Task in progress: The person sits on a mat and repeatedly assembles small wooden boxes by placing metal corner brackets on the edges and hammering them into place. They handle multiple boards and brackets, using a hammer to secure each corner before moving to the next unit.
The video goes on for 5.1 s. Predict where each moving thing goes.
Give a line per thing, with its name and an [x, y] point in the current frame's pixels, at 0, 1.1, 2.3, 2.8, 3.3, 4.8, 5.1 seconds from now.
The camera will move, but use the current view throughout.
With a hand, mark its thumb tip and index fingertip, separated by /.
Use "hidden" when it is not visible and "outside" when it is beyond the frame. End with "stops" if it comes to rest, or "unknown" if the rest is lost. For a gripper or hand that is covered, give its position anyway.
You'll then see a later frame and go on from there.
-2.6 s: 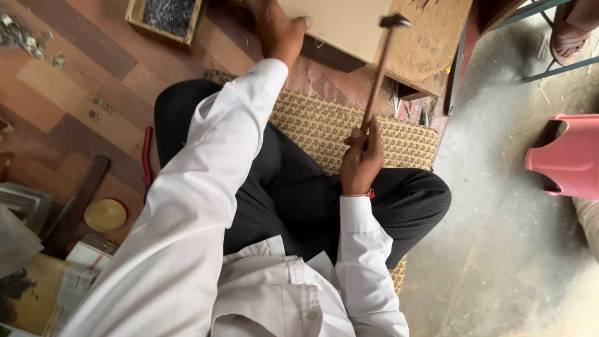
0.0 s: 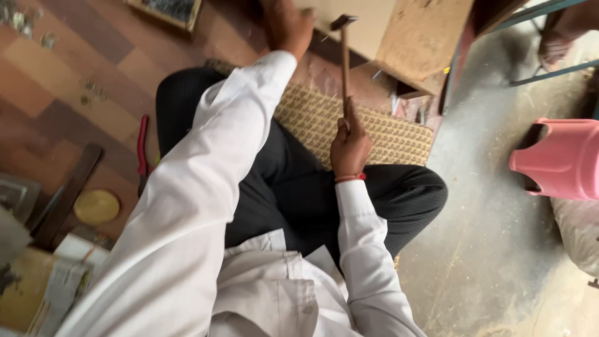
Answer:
wooden-handled hammer: [345, 77] [369, 103] [369, 103] [369, 103] [389, 68] [402, 62] [402, 62]
square tan fibreboard: [354, 22] outside hidden hidden hidden hidden hidden
left hand: [315, 4]/outside [304, 16]/[303, 13] [285, 9]/[293, 20] outside outside [283, 25]/outside [261, 16]/outside
right hand: [343, 121]/[351, 97] [375, 111]/[383, 105] unknown

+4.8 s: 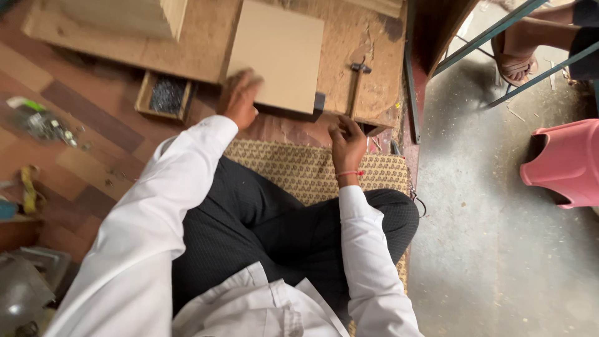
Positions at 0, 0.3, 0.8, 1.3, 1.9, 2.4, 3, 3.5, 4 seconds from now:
square tan fibreboard: [276, 56] [278, 71] [288, 69] [287, 76] [289, 69] [289, 64] [283, 61] stops
left hand: [254, 103]/[258, 75] [237, 100]/[233, 83] [247, 92]/[243, 80] [246, 91]/[244, 80] [249, 86]/[246, 76] [254, 87]/[239, 66] [130, 168]/[125, 158] [119, 163]/[123, 160] unknown
right hand: [331, 126]/[341, 114] [309, 122]/[317, 106] [320, 107]/[323, 102] [320, 104]/[321, 99] [320, 102]/[324, 99] [326, 107]/[336, 95] [288, 172]/[287, 171] [287, 174]/[286, 174] [269, 169]/[272, 162]

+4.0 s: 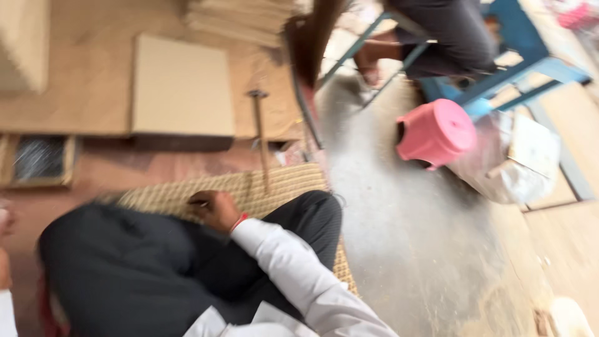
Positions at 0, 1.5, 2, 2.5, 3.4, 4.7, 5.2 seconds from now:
small metal hanger bracket: hidden [203, 188] [203, 164] [203, 142] [192, 133] [188, 131] [186, 134]
right hand: [191, 208]/[192, 200] [206, 182]/[206, 184] [212, 184]/[207, 182] [208, 145]/[205, 148] [197, 135]/[194, 138] stops

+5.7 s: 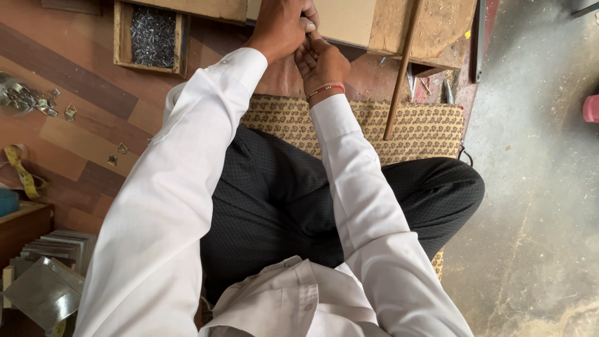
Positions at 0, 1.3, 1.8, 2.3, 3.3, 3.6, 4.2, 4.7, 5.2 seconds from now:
wooden-handled hammer: [402, 66] [337, 74] [353, 62] [379, 96] [371, 91] [371, 89] [363, 91] stops
left hand: [310, 21]/[313, 22] [316, 20]/[315, 19] [298, 18]/[302, 18] unknown
right hand: [318, 36]/[310, 36] [350, 122]/[359, 100] [350, 121]/[356, 97] [375, 114]/[380, 92] [366, 108]/[365, 94] [366, 107]/[360, 99] [360, 103]/[365, 98] [317, 35]/[311, 38] [319, 39]/[313, 41]

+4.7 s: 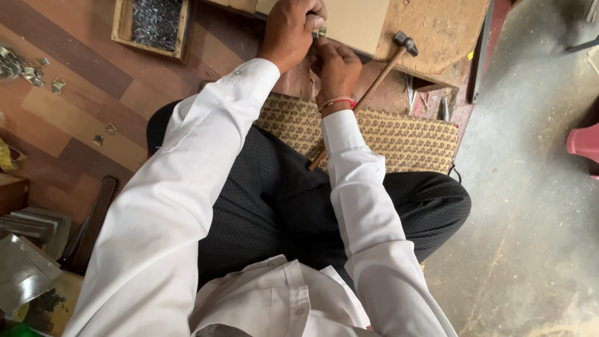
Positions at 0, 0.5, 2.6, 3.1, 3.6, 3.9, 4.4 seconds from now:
wooden-handled hammer: [364, 96] [364, 96] [376, 78] [365, 101] [372, 104] stops
left hand: [317, 17]/[317, 18] [318, 23]/[319, 26] [317, 15]/[324, 13] [324, 56]/[326, 59] [316, 82]/[319, 85] [316, 85]/[316, 83] [308, 6]/[312, 15]
right hand: [324, 37]/[317, 40] [325, 41]/[320, 43] [359, 128]/[375, 107] [360, 126]/[363, 107] [365, 126]/[367, 109] [366, 123]/[368, 107] [367, 120]/[366, 104]

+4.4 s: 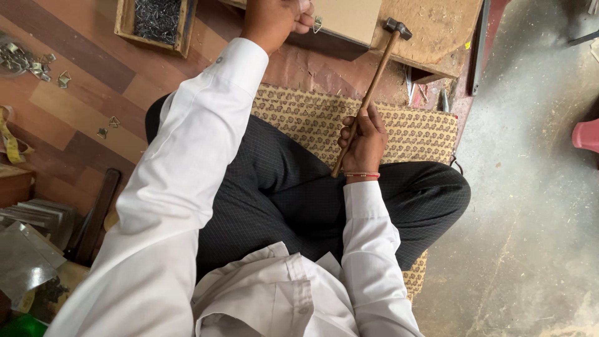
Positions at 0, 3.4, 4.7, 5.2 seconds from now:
wooden-handled hammer: [370, 94] [372, 67] [335, 80] [388, 68]
square tan fibreboard: [337, 15] [337, 15] [317, 8] [314, 12]
left hand: outside/[309, 8] [313, 17]/[324, 16] [310, 11]/[312, 28] [311, 9]/[314, 31]
right hand: [365, 111]/[364, 96] [358, 123]/[374, 100] [343, 127]/[351, 105] [371, 121]/[387, 98]

